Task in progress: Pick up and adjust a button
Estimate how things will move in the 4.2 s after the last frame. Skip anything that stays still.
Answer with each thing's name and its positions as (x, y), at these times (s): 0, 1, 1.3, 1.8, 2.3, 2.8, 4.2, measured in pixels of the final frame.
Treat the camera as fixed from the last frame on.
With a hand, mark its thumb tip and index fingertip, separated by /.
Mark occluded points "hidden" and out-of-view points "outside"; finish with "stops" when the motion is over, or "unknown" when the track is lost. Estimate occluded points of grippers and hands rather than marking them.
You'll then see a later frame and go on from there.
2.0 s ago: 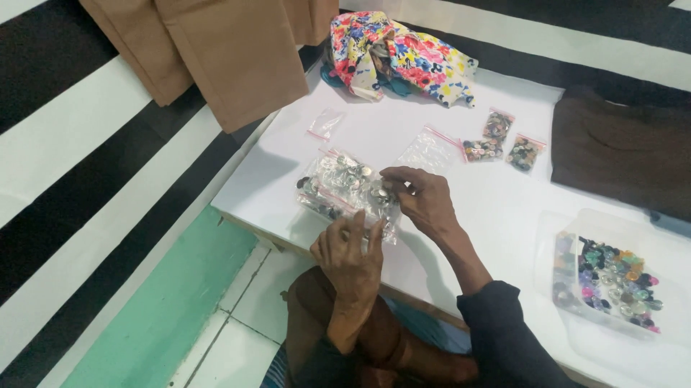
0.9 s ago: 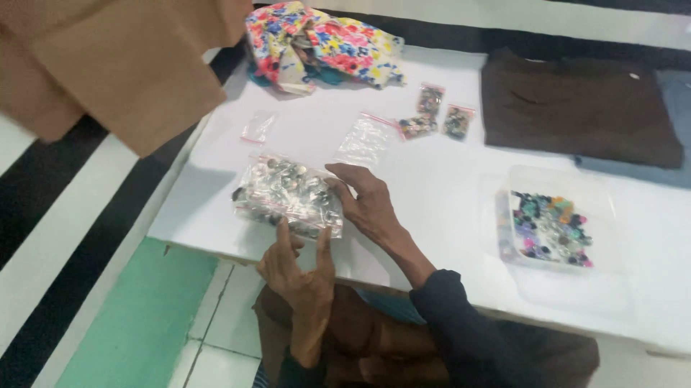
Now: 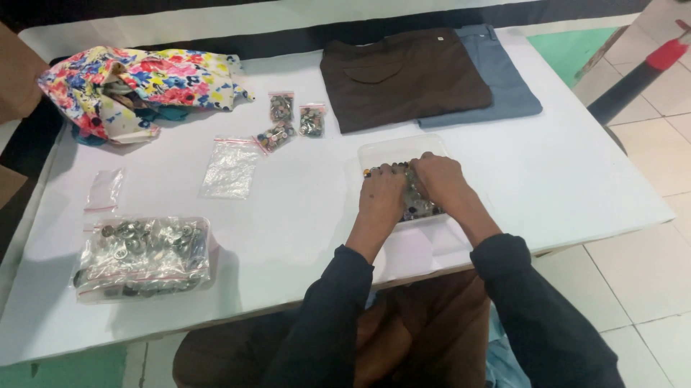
clear plastic tub of colorful buttons: (405, 185) (405, 185) (405, 185) (405, 185) (418, 199) (426, 199) (429, 198)
left hand: (395, 201)/(395, 178) (406, 182)/(408, 170) (404, 195)/(411, 171) (397, 203)/(407, 188) (400, 193)/(407, 164) (396, 199)/(409, 182) (416, 194)/(414, 182)
right hand: (425, 178)/(418, 171) (421, 155)/(413, 163) (429, 164)/(415, 157) (421, 197)/(407, 186) (423, 177)/(418, 172) (442, 209)/(433, 209) (423, 183)/(412, 181)

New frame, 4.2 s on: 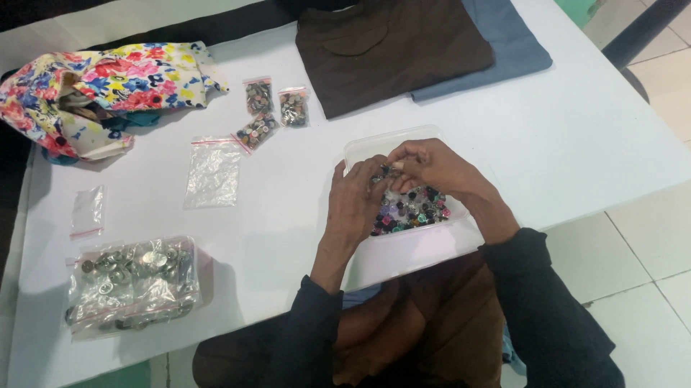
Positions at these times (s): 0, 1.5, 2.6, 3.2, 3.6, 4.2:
left hand: (388, 179)/(386, 165) (374, 170)/(375, 166) stops
right hand: (394, 167)/(383, 164) (409, 156)/(400, 155) (414, 156)/(401, 149) (409, 170)/(402, 156) (407, 171)/(399, 166) (383, 168)/(375, 155)

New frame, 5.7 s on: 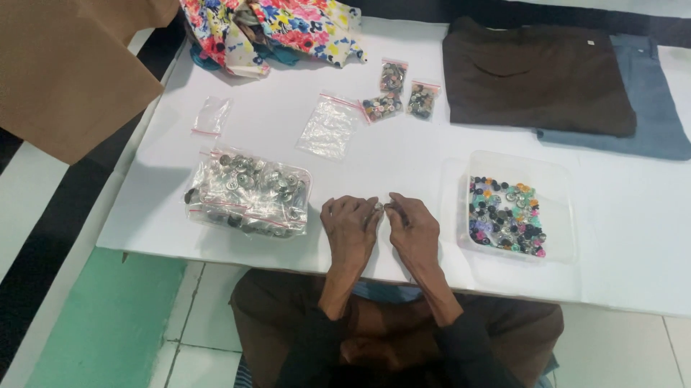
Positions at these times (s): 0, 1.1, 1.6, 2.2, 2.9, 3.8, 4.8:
small gray metal button: (378, 206) (394, 197) stops
small dark button: (387, 206) (402, 197) stops
left hand: (379, 212)/(377, 202) (494, 191)/(513, 179) (500, 181)/(525, 165) (510, 166)/(540, 149) (518, 163)/(551, 142) (518, 167)/(539, 148) (509, 185)/(533, 165)
right hand: (389, 208)/(390, 195) (524, 187)/(511, 181) (532, 174)/(523, 162) (516, 183)/(516, 182) (530, 178)/(515, 172) (529, 176)/(519, 168) (545, 171)/(535, 164)

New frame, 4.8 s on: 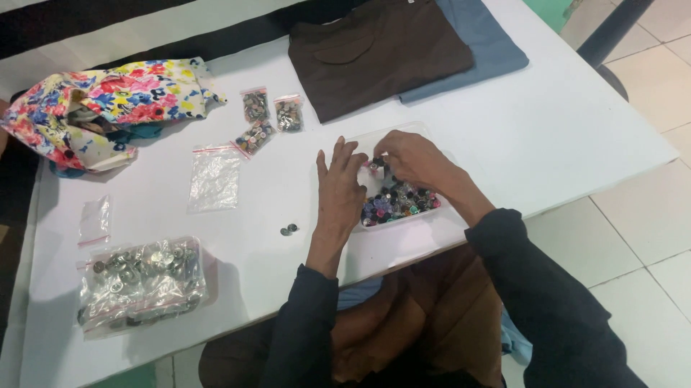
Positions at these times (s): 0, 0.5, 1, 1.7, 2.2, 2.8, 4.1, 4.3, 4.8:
left hand: (360, 184)/(366, 159) (354, 178)/(370, 163) (357, 182)/(372, 171) (357, 185)/(369, 161) (359, 189)/(368, 161) (362, 188)/(370, 162) (360, 183)/(368, 161) (362, 179)/(369, 162) (368, 171)/(371, 166)
right hand: (385, 156)/(377, 152) (410, 177)/(404, 175) (404, 174)/(395, 179) (404, 163)/(392, 159) (398, 181)/(388, 176) (403, 170)/(393, 165) (387, 162)/(380, 164) (385, 157)/(375, 161) (381, 157)/(367, 152)

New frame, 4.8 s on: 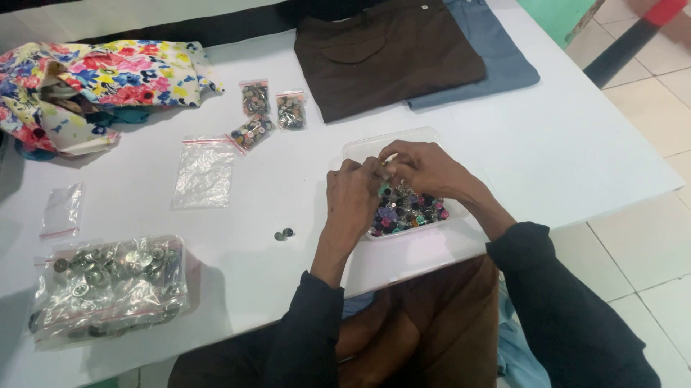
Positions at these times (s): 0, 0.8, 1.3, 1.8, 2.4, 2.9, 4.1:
right hand: (393, 168)/(378, 161) (397, 171)/(380, 170) (400, 166)/(386, 165) (399, 187)/(399, 186) (399, 178)/(394, 179) (399, 179)/(394, 178) (415, 187)/(399, 191)

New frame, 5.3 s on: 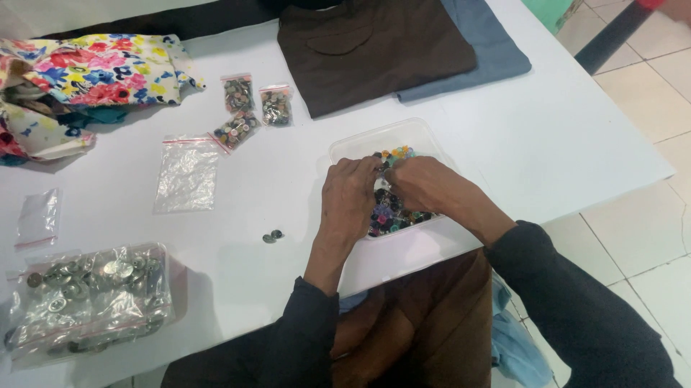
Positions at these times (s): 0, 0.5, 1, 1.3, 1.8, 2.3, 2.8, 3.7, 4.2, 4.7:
small shiny metal button: hidden (383, 164) (377, 156) (330, 224) (265, 256) (260, 258) (267, 255) (278, 242) stops
left hand: (374, 172)/(379, 168) (375, 173)/(380, 170) (375, 175)/(382, 167) (314, 241)/(320, 236) (258, 263)/(260, 256) (257, 265)/(252, 260) (264, 266)/(253, 252) (379, 217)/(390, 196) (389, 200)/(397, 183) (379, 179)/(382, 164)
right hand: (398, 187)/(403, 188) (396, 162)/(388, 167) (388, 156)/(374, 149) (338, 213)/(326, 211) (271, 252)/(267, 248) (264, 259)/(263, 242) (269, 257)/(268, 234) (430, 201)/(418, 203) (403, 176)/(398, 172) (400, 167)/(387, 167)

